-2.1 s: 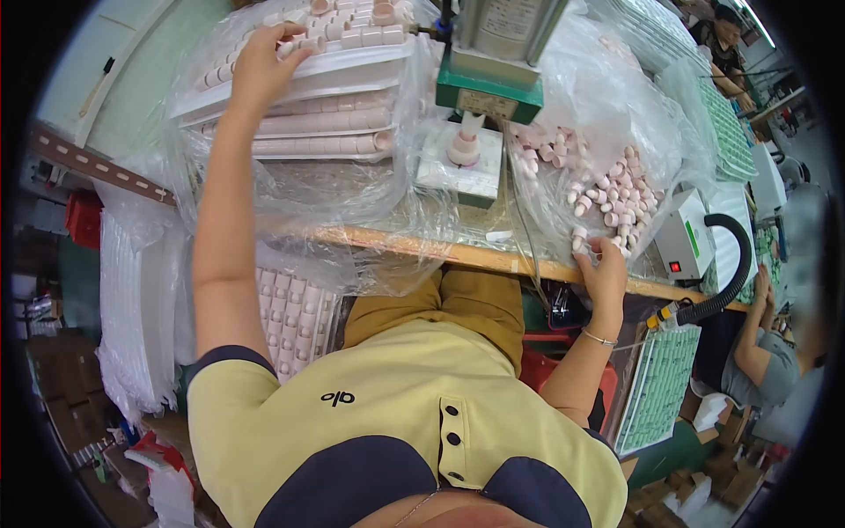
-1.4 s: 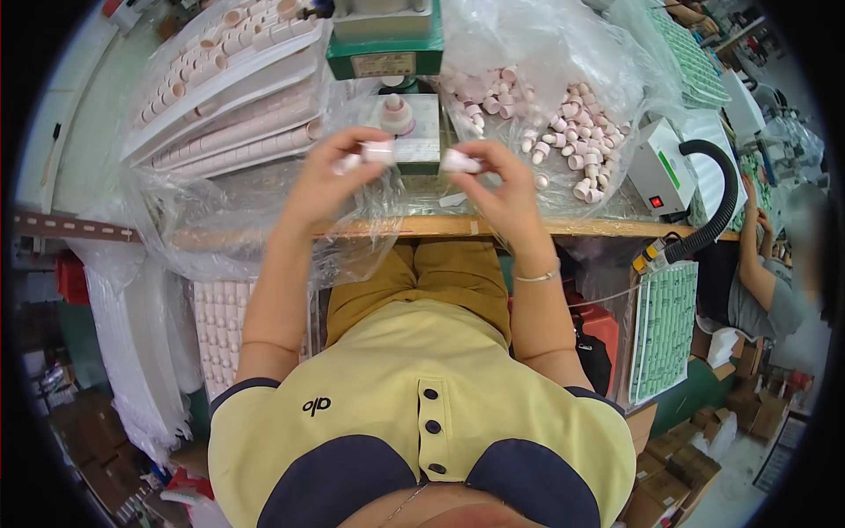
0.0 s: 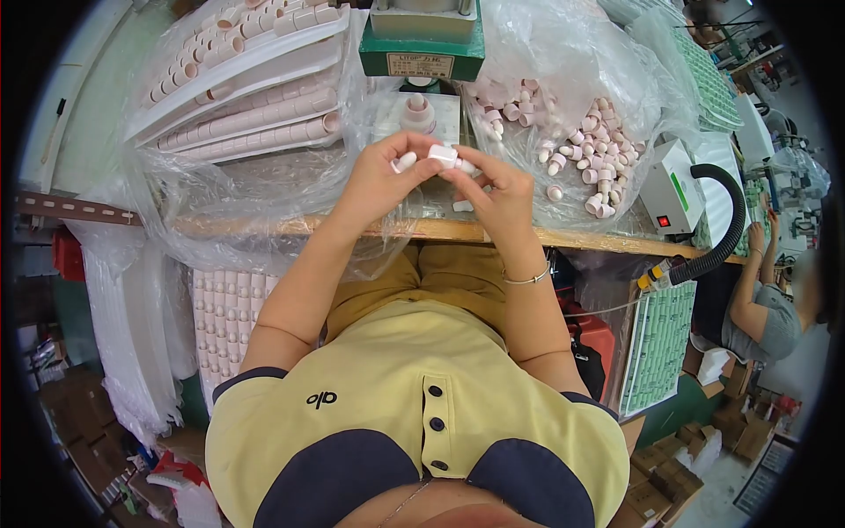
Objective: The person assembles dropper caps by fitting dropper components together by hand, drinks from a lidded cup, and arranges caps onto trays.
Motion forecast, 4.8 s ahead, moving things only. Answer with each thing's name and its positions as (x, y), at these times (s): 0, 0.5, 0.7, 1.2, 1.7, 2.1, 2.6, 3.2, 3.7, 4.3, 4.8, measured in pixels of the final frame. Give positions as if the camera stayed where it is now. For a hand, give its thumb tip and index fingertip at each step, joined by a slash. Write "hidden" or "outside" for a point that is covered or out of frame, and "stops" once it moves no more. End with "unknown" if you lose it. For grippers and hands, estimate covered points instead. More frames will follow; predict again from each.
assembled pink dropper cap: (404, 162) (334, 132) (264, 145) hidden hidden hidden hidden hidden hidden hidden hidden
assembled pink dropper cap: (417, 107) (346, 105) (278, 116) outside (345, 149) (381, 160) (398, 181) (354, 119) hidden hidden hidden
pink cylindrical cap collar: (442, 156) (419, 102) (417, 107) (417, 107) (417, 107) (417, 107) (417, 107) (376, 104) hidden hidden hidden
pink dropper insert with white bulb: (463, 165) (417, 98) (417, 101) (417, 101) (417, 101) (417, 101) (417, 101) (374, 102) hidden hidden hidden
pink cylindrical cap collar: hidden hidden hidden outside (374, 144) (419, 166) (437, 170) (421, 104) stops
pink dropper insert with white bulb: hidden hidden hidden (562, 202) (500, 170) (445, 167) (451, 174) (420, 97) stops
left hand: (440, 172)/(441, 151) (321, 97)/(331, 89) (250, 111)/(264, 91) (308, 3)/outside (378, 163)/(385, 129) (413, 169)/(420, 157) (433, 190)/(434, 165) (394, 120)/(362, 79) (491, 244)/(480, 149) (612, 316)/(619, 291) (615, 309)/(632, 278)
right hand: (445, 180)/(456, 158) (408, 126)/(424, 100) (459, 139)/(485, 106) (551, 206)/(560, 193) (494, 181)/(500, 160) (437, 181)/(438, 156) (455, 170)/(448, 173) (418, 113)/(430, 97) (487, 209)/(485, 195) (623, 292)/(615, 294) (616, 285)/(614, 280)

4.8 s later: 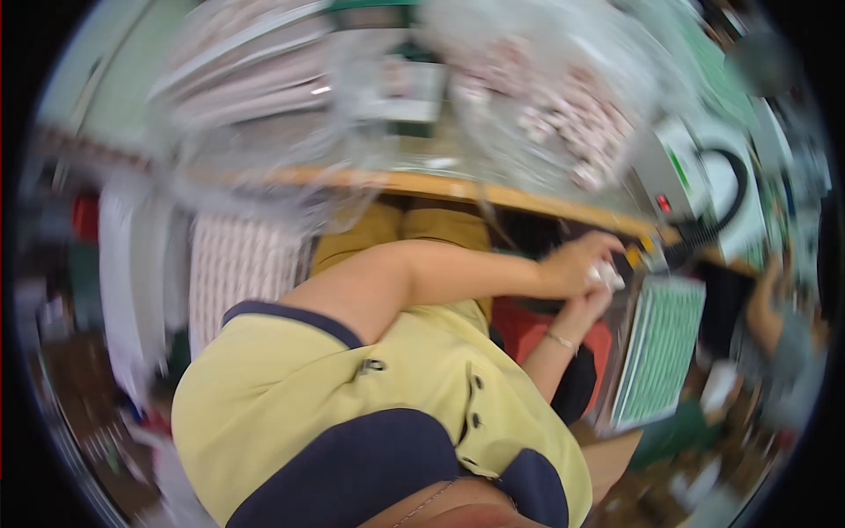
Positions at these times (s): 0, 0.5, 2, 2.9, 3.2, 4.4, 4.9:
empty translucent plastic tray: (136, 277) (136, 277) (128, 283) (212, 309) (227, 308) hidden hidden
left hand: (600, 286)/(619, 250) (214, 308)/(199, 295) (131, 278)/(119, 264) (277, 334)/(256, 320) (270, 324)/(255, 309) (492, 232)/(510, 212) (483, 214)/(507, 211)
right hand: (608, 268)/(606, 261) (518, 181)/(510, 221) (408, 157)/(426, 197) (507, 177)/(502, 210) (507, 187)/(501, 204) (520, 213)/(517, 221) (516, 208)/(513, 217)

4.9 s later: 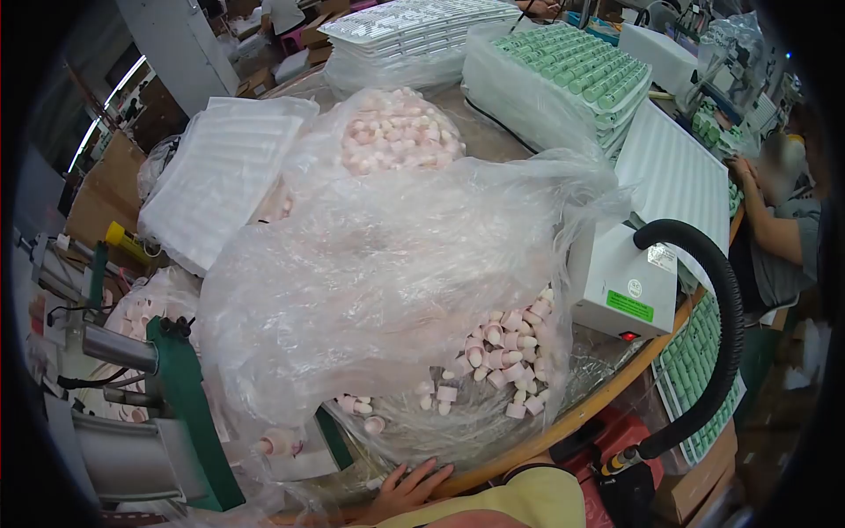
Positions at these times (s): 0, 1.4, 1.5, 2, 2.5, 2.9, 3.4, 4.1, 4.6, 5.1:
white patterned ceramic cup: hidden (522, 495) (524, 521) outside outside hidden hidden hidden hidden hidden
white ceramic cup lid with knob: hidden (528, 487) (529, 513) outside hidden hidden hidden hidden hidden hidden
left hand: (441, 501)/(461, 488) outside/(446, 519) outside/(454, 522) outside unknown
right hand: (487, 372)/(489, 382) (542, 495)/(545, 508) (548, 522)/outside outside unknown

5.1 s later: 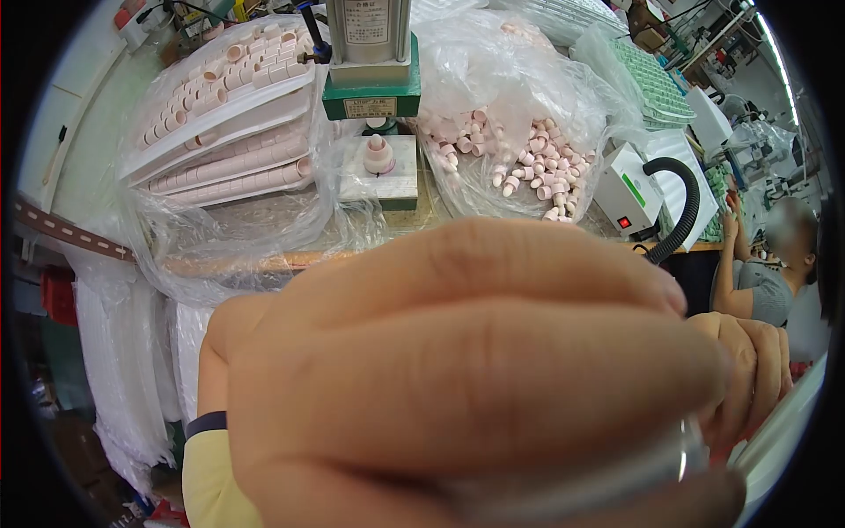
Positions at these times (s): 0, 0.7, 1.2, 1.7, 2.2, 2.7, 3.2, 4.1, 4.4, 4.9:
white patterned ceramic cup: (581, 482) (523, 272) (551, 283) (525, 341) (516, 284) hidden hidden hidden hidden hidden
white ceramic cup lid with knob: hidden (583, 251) (561, 279) (530, 338) (519, 279) hidden hidden hidden hidden hidden
left hand: (632, 487)/(608, 401) (550, 333)/(574, 217) (548, 342)/(568, 234) (518, 370)/(550, 314) (506, 268)/(524, 246) (481, 273)/(513, 249) (498, 257)/(515, 245) (487, 259)/(514, 240) (487, 274)/(501, 250) (179, 146)/(180, 127)
right hand: (763, 412)/(781, 385) (607, 253)/(629, 242) (588, 304)/(613, 264) (550, 350)/(540, 367) (526, 291)/(515, 305) (525, 236)/(515, 235) (526, 230)/(518, 231) (509, 235)/(504, 238) (514, 258)/(513, 260) (500, 317)/(506, 321)

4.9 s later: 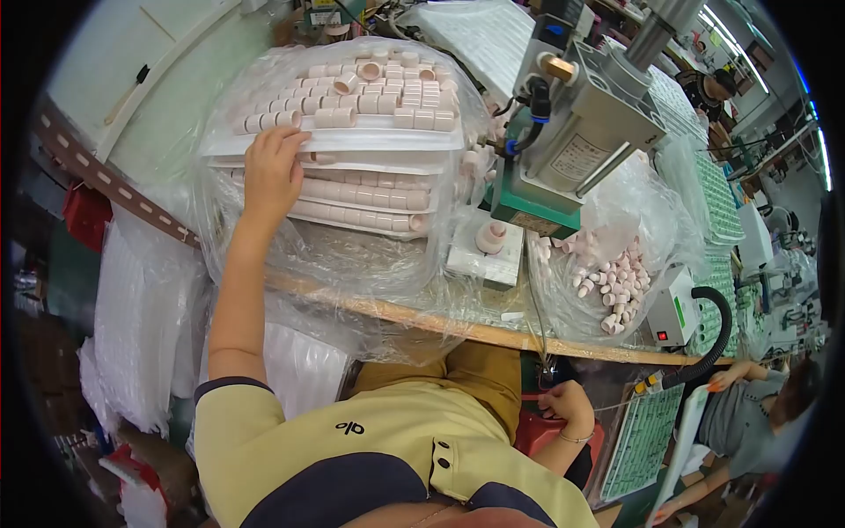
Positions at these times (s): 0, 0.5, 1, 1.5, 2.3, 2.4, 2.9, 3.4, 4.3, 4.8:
white tray of pink caps: (350, 99) (340, 99) (331, 124) (315, 159) (322, 171) (323, 169) (314, 170) (319, 166) (323, 151) (332, 153)
left hand: (295, 155)/(305, 137) (272, 142)/(284, 130) (238, 180)/(251, 170) (220, 211)/(215, 200) (218, 208)/(233, 173) (224, 199)/(240, 173) (233, 194)/(254, 169) (246, 195)/(264, 171) (277, 173)/(304, 153) (289, 197)/(311, 178)
right hand: (544, 399)/(547, 402) (439, 287)/(436, 288) (456, 159)/(434, 159) (434, 136)/(415, 132) (433, 151)/(420, 154) (436, 145)/(421, 147) (430, 135)/(423, 127) (432, 134)/(431, 126) (471, 116)/(437, 112) (464, 173)/(454, 161)

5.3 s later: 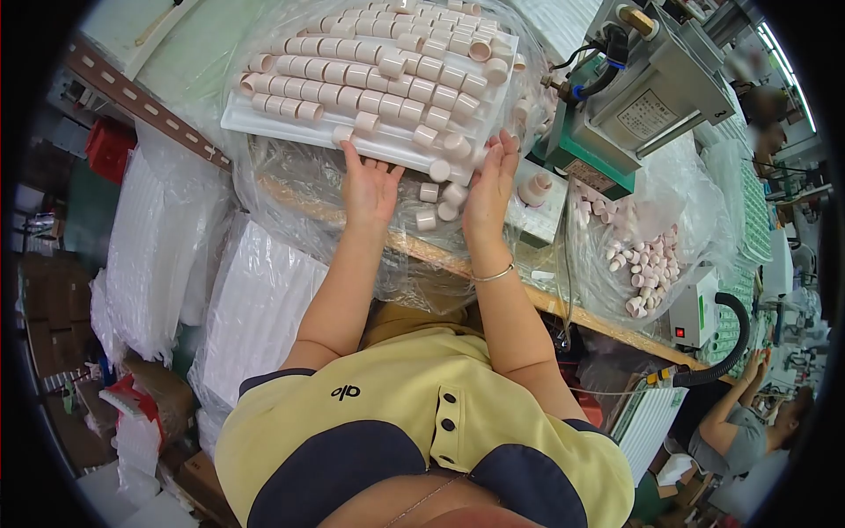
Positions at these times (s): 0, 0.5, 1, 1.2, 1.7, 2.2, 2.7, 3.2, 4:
pink cylindrical cap collar: (539, 185) (539, 185) (539, 185) (539, 185) (539, 185) (539, 185) (539, 185) (545, 183) (405, 226)
pink dropper insert with white bulb: (544, 181) (544, 181) (544, 181) (544, 181) (544, 181) (544, 181) (544, 181) (548, 178) (404, 226)
pink cylindrical cap collar: hidden hidden (415, 223) (415, 223) (421, 219) (505, 239) (523, 247) (571, 214) (551, 182)
pink dropper insert with white bulb: hidden hidden hidden (622, 258) (607, 280) (525, 250) (545, 260) (584, 227) (552, 178)
left hand: (342, 140)/(368, 128) (360, 159)/(365, 150) (384, 171)/(381, 159) (405, 223)/(407, 201) (424, 231)/(426, 214) (509, 218)/(510, 238) (522, 229)/(525, 243) (554, 179)/(547, 164) (428, 243)/(431, 219)
right hand: (499, 145)/(499, 131) (474, 196)/(493, 173) (622, 253)/(633, 249) (615, 255)/(621, 255) (601, 282)/(612, 272) (527, 263)/(536, 248) (535, 264)/(548, 249) (572, 226)/(583, 213) (542, 192)/(548, 182)

